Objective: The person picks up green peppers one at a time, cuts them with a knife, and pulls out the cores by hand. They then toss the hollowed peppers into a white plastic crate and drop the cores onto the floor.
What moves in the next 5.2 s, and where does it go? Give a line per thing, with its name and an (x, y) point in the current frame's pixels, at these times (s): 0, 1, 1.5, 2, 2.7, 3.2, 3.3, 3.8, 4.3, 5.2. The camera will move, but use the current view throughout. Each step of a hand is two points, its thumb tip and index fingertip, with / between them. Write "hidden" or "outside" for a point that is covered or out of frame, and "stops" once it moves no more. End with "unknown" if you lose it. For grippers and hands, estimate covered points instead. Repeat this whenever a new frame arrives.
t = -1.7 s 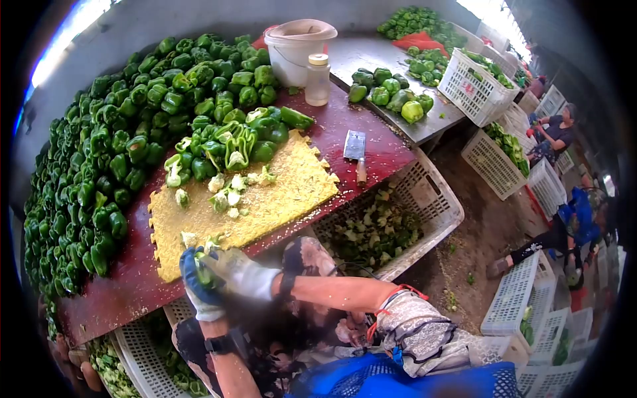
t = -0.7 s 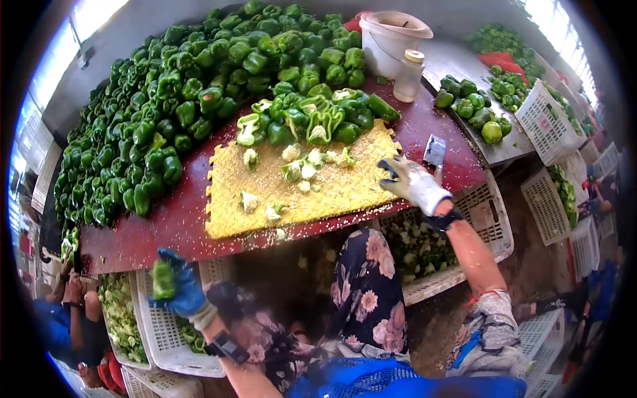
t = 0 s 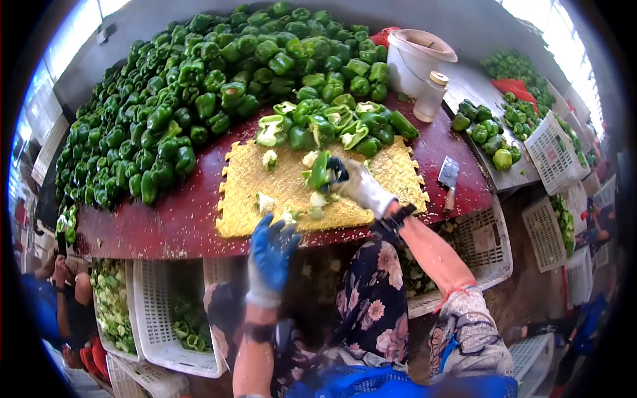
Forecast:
green pepper half: (320, 171) (278, 238) (291, 231) (251, 239) hidden hidden hidden hidden hidden hidden
bunch of pale pepper cores: (320, 175) (320, 175) (320, 175) (320, 175) (302, 165) (433, 239) (445, 244) hidden hidden hidden
left hand: (262, 228)/(271, 213) (268, 222)/(279, 218) (284, 225)/(286, 211) (229, 232)/(242, 222) (315, 216)/(280, 191) (406, 216)/(404, 188) (365, 193)/(351, 175) (310, 196)/(291, 180) (301, 200)/(274, 183) (297, 200)/(266, 188)
right hand: (333, 186)/(331, 161) (298, 243)/(294, 217) (307, 248)/(307, 209) (280, 238)/(285, 199) (284, 182)/(278, 166) (421, 206)/(421, 188) (416, 169)/(425, 149) (382, 129)/(388, 112) (360, 104)/(373, 98) (332, 102)/(338, 97)

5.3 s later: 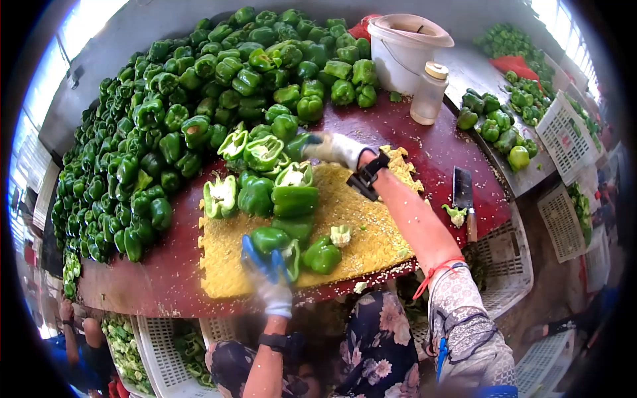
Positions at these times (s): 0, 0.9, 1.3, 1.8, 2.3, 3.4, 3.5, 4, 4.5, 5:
green pepper half: (295, 177) (284, 237) (246, 291) (247, 290) (249, 302) hidden hidden hidden hidden hidden
green pepper half: (270, 240) (270, 240) (270, 240) (270, 240) (270, 240) (265, 266) (266, 278) (276, 327) (282, 330) (259, 338)
left hand: (280, 254)/(242, 244) (234, 264)/(213, 247) (210, 287)/(234, 272) (220, 286)/(228, 262) (237, 287)/(237, 275) (253, 277)/(240, 267) (225, 275)/(222, 262) (236, 333)/(243, 293) (251, 332)/(250, 303) (230, 341)/(230, 316)
right hand: (302, 149)/(307, 143) (300, 236)/(286, 214) (251, 284)/(244, 250) (253, 303)/(242, 272) (249, 316)/(235, 282) (421, 243)/(431, 216) (437, 250)/(449, 227) (306, 357)/(290, 337) (271, 334)/(278, 315) (327, 315)/(325, 296)

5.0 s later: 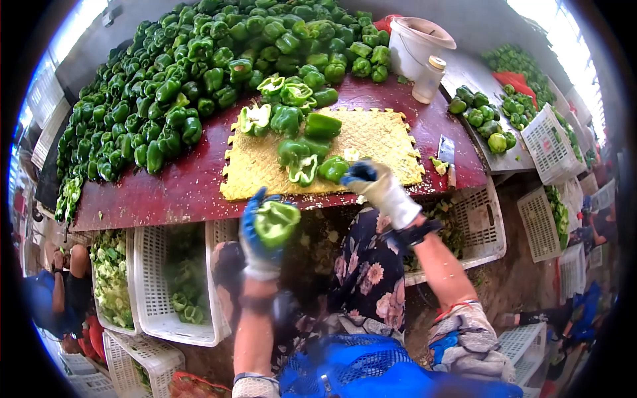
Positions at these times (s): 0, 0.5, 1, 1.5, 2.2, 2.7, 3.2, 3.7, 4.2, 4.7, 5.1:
green pepper half: (304, 170) (303, 171) (287, 199) (274, 175) (272, 188) (260, 188) (176, 223) hidden hidden hidden hidden
green pepper half: (333, 169) (333, 169) (333, 169) (333, 169) (333, 169) (333, 169) (333, 169) (337, 154) (294, 199) (290, 188) (299, 209)
left hand: (259, 207)/(261, 189) (213, 194)/(233, 182) (265, 185)/(285, 174) (271, 177)/(267, 157) (268, 174)/(271, 160) (236, 176)/(250, 152) (157, 228)/(179, 198) (272, 185)/(281, 174) (277, 180)/(289, 170) (298, 176)/(298, 166) (297, 176)/(303, 168)
right hand: (347, 181)/(346, 172) (305, 184)/(308, 168) (307, 196)/(295, 175) (279, 185)/(280, 169) (274, 199)/(278, 170) (387, 171)/(389, 157) (350, 167)/(349, 144) (330, 162)/(336, 140) (310, 181)/(316, 157) (296, 191)/(304, 196) (303, 190)/(307, 196)

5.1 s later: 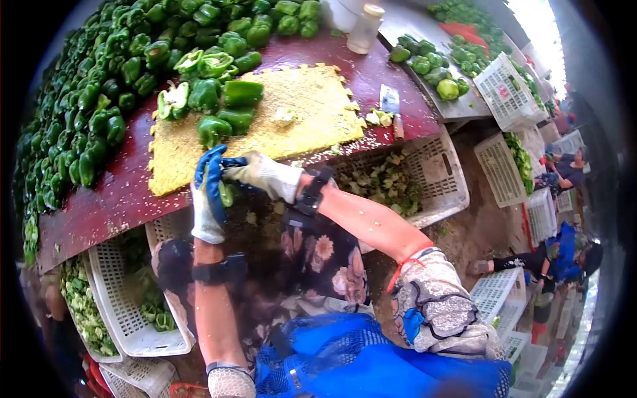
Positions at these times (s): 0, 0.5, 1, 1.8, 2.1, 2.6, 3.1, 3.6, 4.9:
green pepper half: (225, 191) (226, 193) (229, 194) (279, 200) (236, 192) (171, 198) (103, 238) hidden hidden
green pepper half: (235, 120) (235, 120) (235, 120) (235, 120) (235, 120) (235, 120) (235, 120) (243, 127) (225, 161)
left hand: (214, 156)/(222, 145) (216, 174)/(228, 160) (246, 192)/(228, 155) (284, 169)/(295, 153) (213, 160)/(243, 145) (147, 191)/(151, 166) (101, 234)/(116, 207) (176, 191)/(184, 178) (212, 160)/(220, 142)
right hand: (223, 170)/(231, 175) (237, 182)/(216, 153) (231, 173)/(227, 165) (311, 162)/(287, 145) (374, 173)/(362, 159) (280, 133)/(272, 116) (239, 129)/(232, 103) (252, 139)/(249, 103) (246, 181)/(224, 149)

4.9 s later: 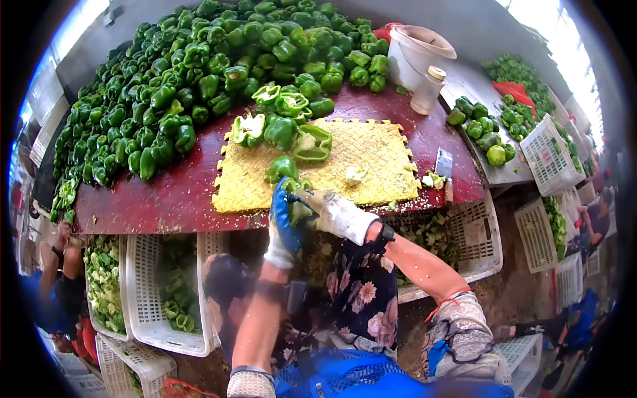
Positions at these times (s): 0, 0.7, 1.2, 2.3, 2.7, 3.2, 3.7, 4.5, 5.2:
green pepper half: (297, 199) (285, 208) (287, 199) (275, 181) (159, 249) hidden hidden hidden hidden
green pepper half: (282, 170) (282, 170) (282, 170) (280, 171) (280, 171) (280, 195) (269, 214) (276, 221) (274, 213)
left hand: (287, 196)/(295, 181) (285, 201)/(290, 190) (263, 192)/(284, 178) (249, 196)/(260, 185) (139, 265)/(160, 222) (243, 192)/(270, 179) (245, 202)/(263, 186) (260, 209)/(269, 197) (251, 201)/(269, 191)
right hand: (311, 221)/(297, 187) (300, 221)/(287, 207) (298, 220)/(299, 187) (278, 193)/(286, 172) (276, 183)/(276, 144) (285, 188)/(273, 169) (283, 215)/(287, 182) (289, 227)/(279, 202) (275, 229)/(273, 197)

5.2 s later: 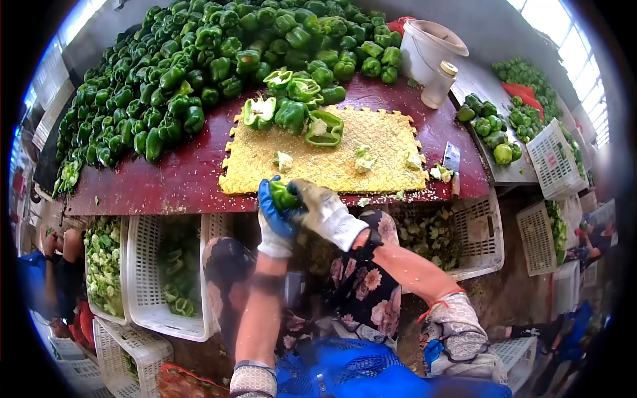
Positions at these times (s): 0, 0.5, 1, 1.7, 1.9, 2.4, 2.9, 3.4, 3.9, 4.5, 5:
green pepper half: (283, 196) (312, 162) (171, 218) hidden hidden hidden hidden hidden hidden hidden hidden
green pepper half: (323, 128) (323, 128) (317, 128) (303, 166) (280, 208) (272, 209) (274, 203) (305, 173) (268, 185) hidden hidden
green pepper half: (291, 115) (291, 115) (291, 115) (291, 115) (291, 115) (291, 115) (291, 115) (291, 115) (291, 115) (290, 115) (293, 172)
pale pepper core: hidden hidden hidden hidden hidden hidden (332, 132) (325, 113) stops
left hand: (261, 182)/(279, 173) (225, 187)/(248, 174) (165, 226)/(177, 199) (271, 186)/(275, 179) (264, 187)/(280, 180) (266, 195)/(261, 183) (246, 185)/(257, 180) (239, 173)/(267, 157) (245, 183)/(269, 173) (216, 195)/(227, 180) (288, 177)/(292, 165)
right hand: (285, 210)/(284, 179) (332, 154)/(325, 143) (318, 134)/(327, 119) (301, 182)/(301, 153) (290, 227)/(271, 190) (276, 206)/(274, 195) (304, 193)/(306, 158) (310, 164)/(308, 161) (284, 209)/(281, 184) (287, 130)/(295, 101) (298, 195)/(291, 143)

